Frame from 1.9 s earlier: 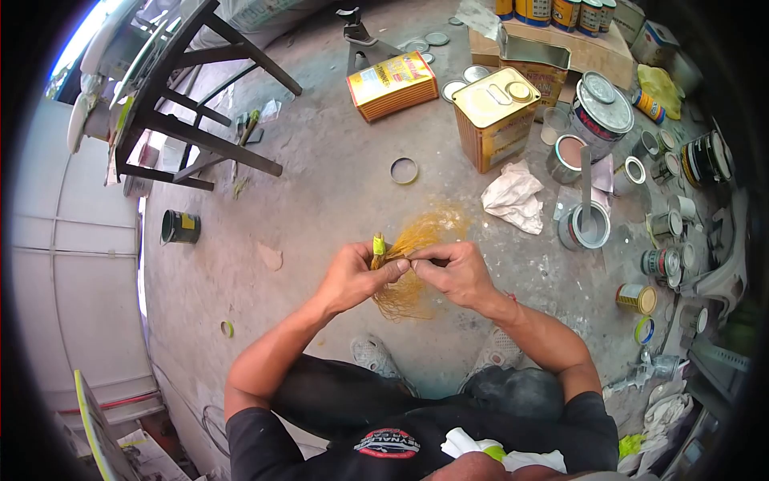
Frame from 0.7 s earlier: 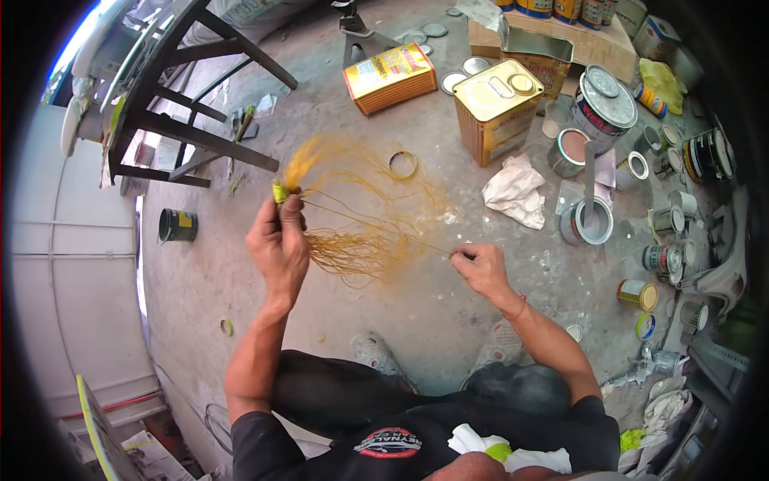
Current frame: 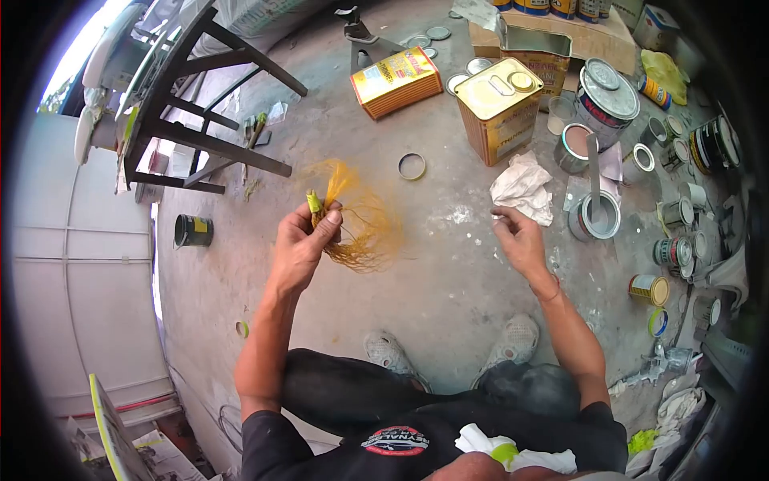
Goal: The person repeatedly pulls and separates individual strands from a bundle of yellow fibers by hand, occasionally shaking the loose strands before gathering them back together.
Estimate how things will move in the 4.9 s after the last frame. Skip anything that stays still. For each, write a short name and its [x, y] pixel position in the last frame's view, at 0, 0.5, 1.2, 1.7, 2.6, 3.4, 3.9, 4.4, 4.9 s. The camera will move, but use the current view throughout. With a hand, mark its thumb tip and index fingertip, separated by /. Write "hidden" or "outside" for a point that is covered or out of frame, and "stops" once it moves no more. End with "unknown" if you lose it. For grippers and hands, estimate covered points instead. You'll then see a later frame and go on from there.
bundle of yellow fibers with green taped end: [327, 207] [389, 237] [406, 246] [392, 233] [382, 233] [418, 249] [217, 195] [278, 198] [391, 237]
left hand: [337, 215]/[340, 210] [397, 247]/[399, 254] [410, 255]/[407, 256] [388, 237]/[390, 239] [387, 244]/[389, 244] [410, 265]/[408, 261] [222, 192]/[233, 194] [294, 206]/[297, 203] [395, 252]/[401, 246]
right hand: [497, 226]/[495, 216] [427, 276]/[423, 263] [429, 264]/[423, 258] [432, 261]/[424, 265] [415, 243]/[409, 233] [423, 265]/[416, 260] [457, 262]/[450, 265] [479, 217]/[476, 208] [418, 251]/[410, 247]

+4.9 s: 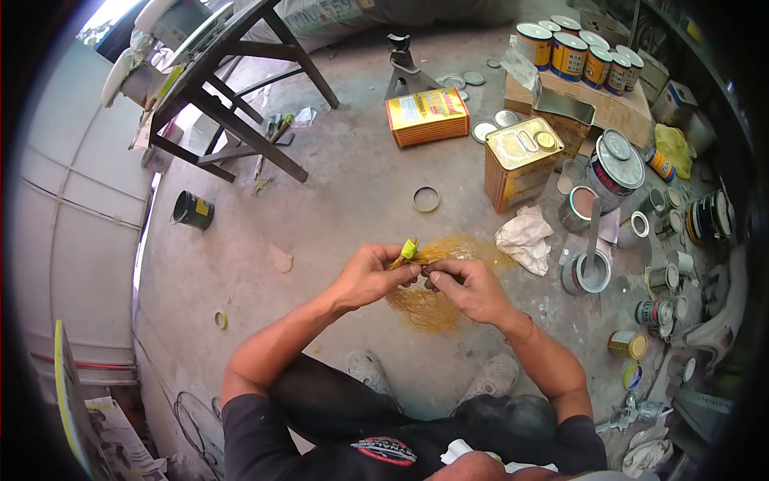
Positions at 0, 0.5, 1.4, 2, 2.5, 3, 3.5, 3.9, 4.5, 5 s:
bundle of yellow fibers with green taped end: [417, 257] [417, 264] [415, 264] [409, 260] [411, 266] [413, 267] [415, 268] [277, 205] [415, 258] [413, 260]
left hand: [419, 271]/[423, 267] [426, 276]/[427, 276] [422, 275]/[416, 283] [421, 267]/[420, 276] [428, 275]/[427, 278] [426, 278]/[422, 282] [427, 275]/[426, 275] [276, 186]/[278, 191] [429, 263]/[430, 266] [433, 267]/[435, 268]
right hand: [439, 274]/[431, 269] [431, 283]/[428, 281] [432, 280]/[430, 278] [434, 284]/[423, 286] [435, 280]/[432, 278] [434, 281]/[430, 283] [430, 285]/[425, 284] [479, 294]/[475, 295] [443, 270]/[435, 264] [439, 272]/[429, 277]

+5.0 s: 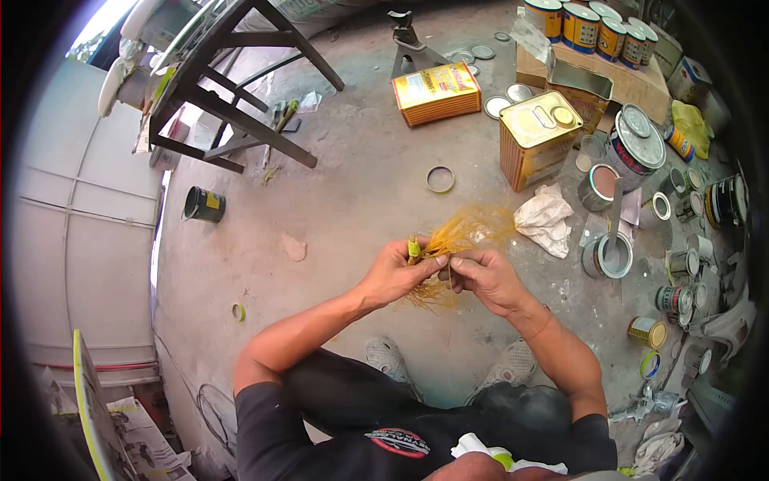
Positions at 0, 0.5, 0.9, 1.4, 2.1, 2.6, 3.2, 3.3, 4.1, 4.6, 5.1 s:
bundle of yellow fibers with green taped end: [427, 250] [430, 252] [247, 177] [393, 257] [428, 259] [305, 192] [359, 224] [373, 233] [397, 243] [408, 253] [414, 253]
left hand: [447, 258]/[450, 258] [446, 262]/[445, 259] [242, 154]/[253, 155] [409, 263]/[407, 272] [432, 268]/[427, 270] [305, 183]/[314, 191] [372, 226]/[374, 234] [382, 232]/[387, 247] [413, 258]/[409, 256] [426, 274]/[423, 258] [428, 273]/[429, 262]
right hand: [455, 262]/[444, 267] [455, 268]/[447, 270] [497, 294]/[496, 290] [457, 267]/[454, 257] [447, 278]/[439, 277] [469, 267]/[463, 266] [475, 246]/[473, 231] [455, 262]/[453, 246] [445, 274]/[445, 264] [442, 278]/[443, 270] [439, 284]/[434, 281]

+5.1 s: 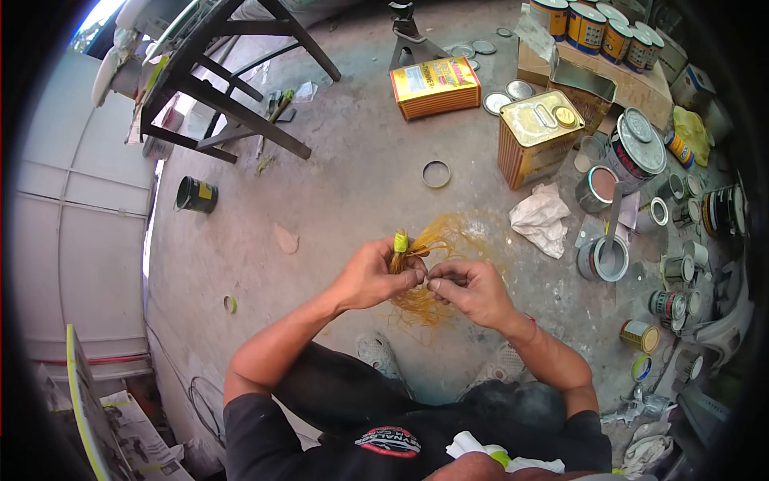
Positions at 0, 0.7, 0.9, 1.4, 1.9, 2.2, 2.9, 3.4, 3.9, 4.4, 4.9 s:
bundle of yellow fibers with green taped end: [410, 253] [410, 254] [412, 259] [354, 211] [305, 220] [319, 214] [391, 251] [405, 270] [405, 266] [293, 190] [362, 213]
left hand: [423, 274]/[424, 262] [428, 275]/[427, 260] [419, 275]/[424, 262] [354, 207]/[359, 206] [291, 218]/[293, 212] [321, 214]/[325, 213] [404, 254]/[391, 268] [415, 289]/[406, 292] [415, 279]/[408, 284] [298, 179]/[299, 188] [374, 216]/[370, 223]
right hand: [435, 286]/[429, 282] [438, 274]/[434, 276] [441, 271]/[436, 274] [465, 283]/[449, 273] [551, 257]/[545, 267] [550, 257]/[551, 258] [465, 271]/[460, 262] [441, 287]/[439, 271] [435, 287]/[429, 281] [475, 275]/[472, 274] [488, 257]/[483, 242]

